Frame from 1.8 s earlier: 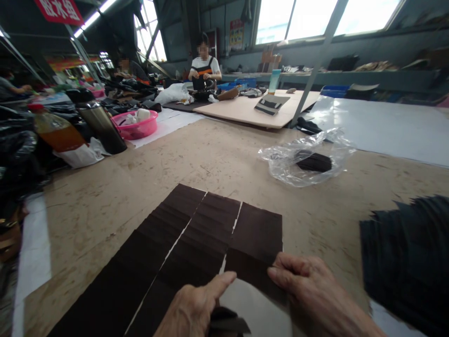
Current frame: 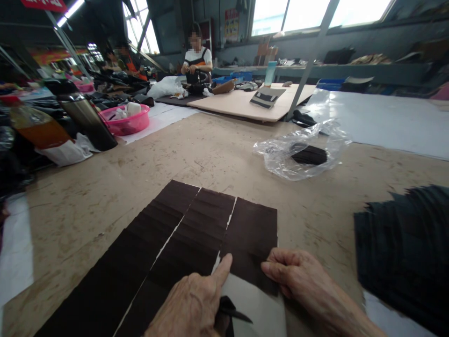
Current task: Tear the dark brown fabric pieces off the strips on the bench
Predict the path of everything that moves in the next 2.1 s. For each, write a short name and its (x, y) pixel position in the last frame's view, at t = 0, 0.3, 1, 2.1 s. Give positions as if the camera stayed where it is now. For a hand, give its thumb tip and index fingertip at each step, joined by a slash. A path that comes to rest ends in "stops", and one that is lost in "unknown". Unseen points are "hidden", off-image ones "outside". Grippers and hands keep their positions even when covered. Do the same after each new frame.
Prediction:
small black scissors: (230, 312) (228, 310) (225, 303) (228, 324)
left hand: (218, 313)/(227, 252) (211, 314)/(228, 253) (210, 299)/(232, 255) (198, 309)/(233, 271)
right hand: (263, 265)/(280, 279) (264, 264)/(280, 277) (275, 268)/(287, 285) (272, 270)/(280, 285)

